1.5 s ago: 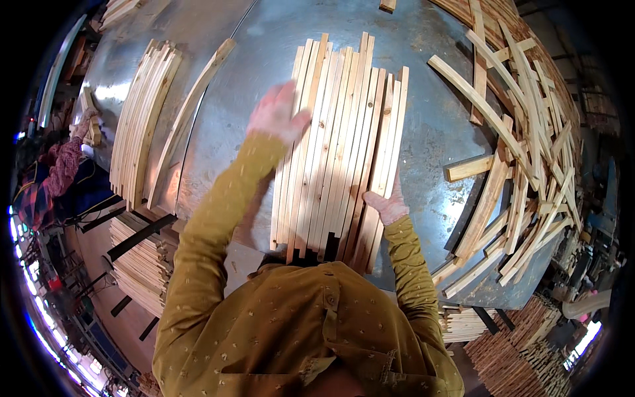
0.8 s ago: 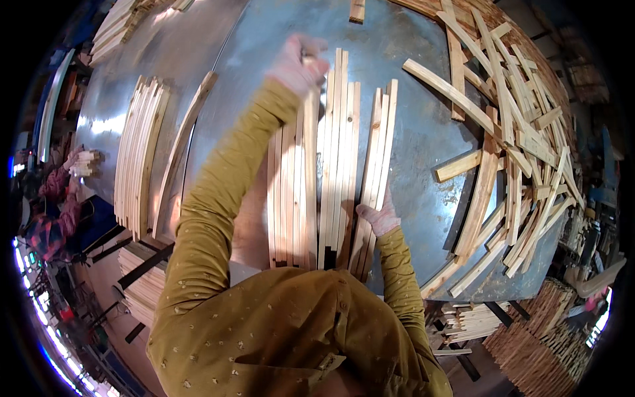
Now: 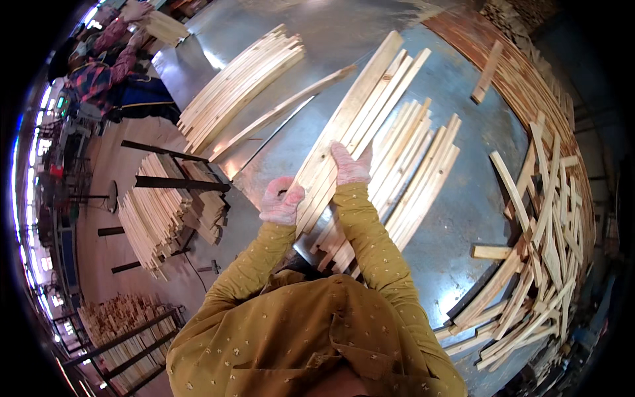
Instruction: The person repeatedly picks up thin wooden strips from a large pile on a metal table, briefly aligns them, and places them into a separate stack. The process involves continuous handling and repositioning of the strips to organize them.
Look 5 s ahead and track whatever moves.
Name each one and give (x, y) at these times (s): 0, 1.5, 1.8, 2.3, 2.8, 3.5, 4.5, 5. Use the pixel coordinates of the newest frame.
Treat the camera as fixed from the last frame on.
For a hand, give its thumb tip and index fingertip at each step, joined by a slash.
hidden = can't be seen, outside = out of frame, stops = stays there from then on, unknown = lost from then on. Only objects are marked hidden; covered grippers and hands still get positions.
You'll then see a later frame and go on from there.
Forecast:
wide bundle of wooden strips: (407, 174) (407, 174) (407, 174) (407, 174) (396, 177) (381, 180) (266, 121) hidden
small bunch of wooden strips: (359, 134) (361, 110) (361, 110) (352, 122) (263, 68) (231, 93) (231, 93) hidden
long thin wooden strip: (281, 109) (281, 109) (281, 109) (281, 109) (281, 109) (281, 92) hidden hidden
thin wooden strip: hidden hidden hidden hidden hidden hidden (388, 170) outside
left hand: (298, 188)/(291, 179) (461, 133)/(451, 124) (418, 180)/(418, 137) (320, 176)/(311, 153) (225, 110)/(217, 88) (260, 125)/(253, 114) (298, 155)/(289, 130) (403, 232)/(404, 199)
right hand: (333, 146)/(368, 134) (401, 245)/(428, 240) (417, 215)/(422, 209) (330, 155)/(346, 146) (395, 194)/(422, 189) (378, 208)/(399, 215) (329, 229)/(352, 219) (415, 395)/outside

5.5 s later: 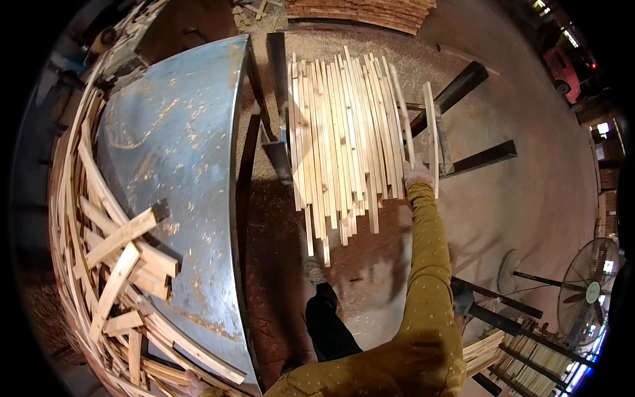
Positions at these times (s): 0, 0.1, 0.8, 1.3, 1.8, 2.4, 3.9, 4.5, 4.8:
thin wooden strip: (404, 119) (389, 116) hidden hidden hidden hidden hidden hidden hidden
reddish wooden strip: hidden hidden (186, 394) outside outside outside stops
left hand: (185, 369)/(176, 381) (185, 374)/(181, 383) outside outside outside outside outside outside outside
right hand: (406, 162)/(418, 156) (388, 155)/(399, 156) (164, 367)/(133, 354) outside/(118, 394) outside outside outside outside outside

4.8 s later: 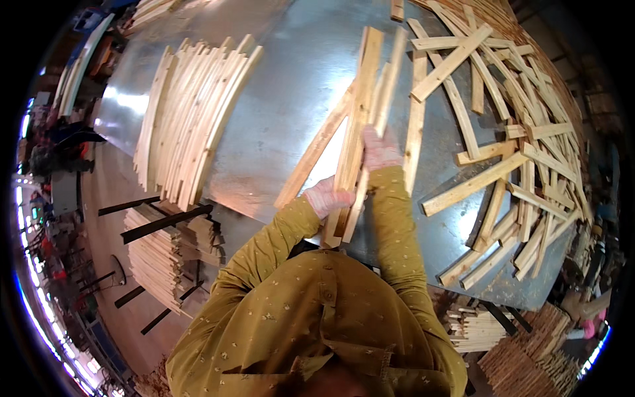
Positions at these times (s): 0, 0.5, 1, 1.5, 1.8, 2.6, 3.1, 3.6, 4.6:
reddish wooden strip: (316, 149) (316, 149) (316, 149) (316, 149) (349, 118) (307, 114) (358, 66) (358, 66) hidden
small bunch of wooden strips: (362, 134) (358, 140) (352, 155) (442, 114) (416, 136) (323, 182) hidden hidden hidden
tan wooden strip: (355, 129) (183, 104) (160, 119) (160, 119) (160, 119) (160, 119) hidden hidden hidden
pale wooden strip: hidden hidden hidden (322, 96) (324, 108) (302, 109) (345, 57) (345, 57) hidden
long pale wooden strip: (451, 62) (451, 62) (451, 62) (451, 62) (451, 62) (451, 62) (472, 61) (462, 59) (192, 86)
pair of wooden strips: hidden hidden hidden hidden hidden hidden hidden (514, 143) (348, 149)
left hand: (353, 197)/(357, 172) (179, 148)/(166, 147) (243, 166)/(244, 146) (302, 184)/(277, 160) (310, 187)/(289, 171) (297, 200)/(268, 170) (370, 106)/(352, 71) (440, 85)/(437, 82) (176, 190)/(165, 181)
right hand: (362, 127)/(380, 121) (342, 170)/(376, 148) (364, 161)/(352, 148) (416, 166)/(444, 158) (404, 150)/(402, 151) (314, 168)/(328, 157) (434, 88)/(461, 88) (495, 171)/(496, 169) (324, 194)/(346, 161)

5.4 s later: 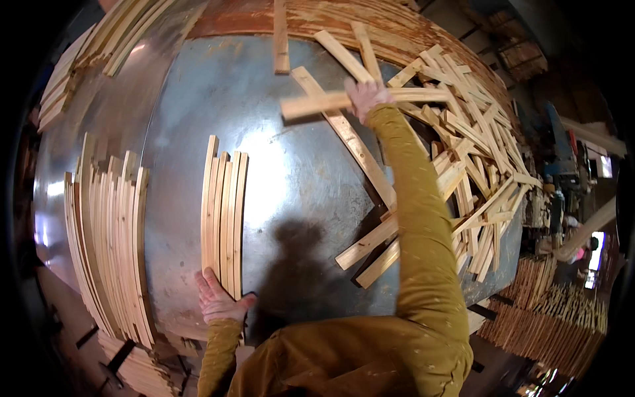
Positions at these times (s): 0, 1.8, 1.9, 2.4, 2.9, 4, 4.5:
wide bundle of wooden strips: (223, 218) (224, 250) (224, 250) (230, 236) (234, 253) stops
pale wooden strip: (362, 99) (323, 203) (306, 215) (264, 233) hidden hidden hidden
pale wooden strip: (347, 60) (335, 162) (300, 174) (263, 220) hidden hidden hidden
tan wooden strip: (345, 134) (345, 134) (345, 134) (333, 160) (272, 225) hidden hidden
tan wooden strip: hidden hidden hidden (454, 173) (404, 161) (345, 223) (341, 273)
pale wooden strip: hidden hidden hidden hidden hidden (349, 172) (276, 227)
left hand: (239, 297)/(198, 266) (319, 217)/(297, 212) (309, 234)/(284, 227) (262, 281)/(239, 267) (285, 279)/(271, 271) (314, 314)/(271, 296) (294, 280)/(276, 269)
right hand: (349, 107)/(351, 83) (338, 227)/(330, 221) (323, 221)/(324, 208) (317, 226)/(319, 207) (407, 165)/(406, 134) (368, 234)/(341, 197) (326, 232)/(323, 230)

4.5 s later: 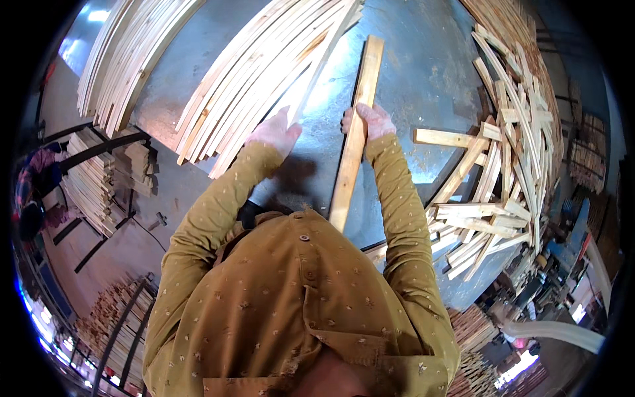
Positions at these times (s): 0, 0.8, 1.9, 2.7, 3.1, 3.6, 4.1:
wide bundle of wooden strips: (258, 79) (258, 79) (269, 88) (221, 74) (221, 74) (224, 72) (209, 72)
tan wooden strip: (355, 134) (275, 77) (160, 135) (179, 28) (119, 14) hidden hidden
left hand: (298, 128)/(286, 112) (266, 90)/(260, 47) (201, 170)/(202, 160) (267, 74)/(236, 59) (136, 77)/(123, 61) (110, 67)/(96, 54) (176, 148)/(174, 161)
right hand: (359, 103)/(355, 104) (321, 76)/(311, 57) outside (259, 132)/(272, 93) (307, 114)/(331, 92) (269, 99)/(305, 82) (296, 7)/outside

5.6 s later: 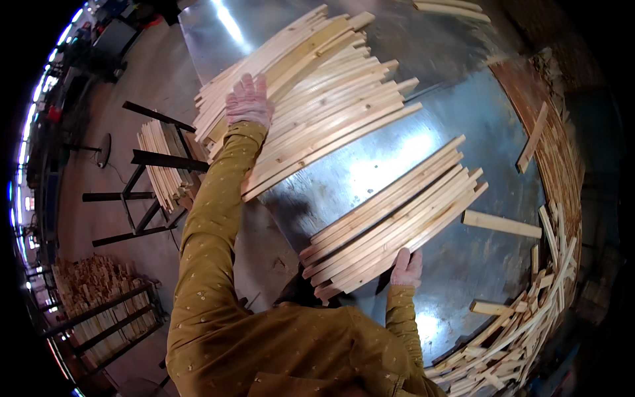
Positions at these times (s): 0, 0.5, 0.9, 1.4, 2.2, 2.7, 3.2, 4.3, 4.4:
wide bundle of wooden strips: (395, 218) (395, 229) (391, 237) (391, 237) (391, 237) (445, 232) (519, 278) stops
flat wooden strip: (387, 189) (384, 185) (414, 214) (415, 224) (295, 84) hidden hidden hidden hidden
flat pale wooden strip: (502, 224) (502, 224) (502, 224) (502, 224) (501, 225) (463, 253) (425, 268) (471, 142) (480, 94)
pair of wooden strips: hidden hidden hidden hidden hidden (492, 308) (492, 308) (462, 289) (457, 297)
left hand: (267, 96)/(257, 75) (352, 216)/(355, 200) (364, 221)/(366, 196) (299, 160)/(315, 140) (293, 110)/(284, 94) (369, 229)/(363, 192) (409, 289)/(407, 265) (439, 216)/(437, 198) (448, 147)/(448, 141)
right hand: (404, 253)/(409, 245) (410, 255)/(419, 243) (413, 233)/(410, 215) (420, 250)/(419, 223) (492, 207)/(506, 213) (444, 277)/(446, 263) (415, 290)/(419, 276) (484, 290)/(502, 278) (474, 298)/(492, 283)

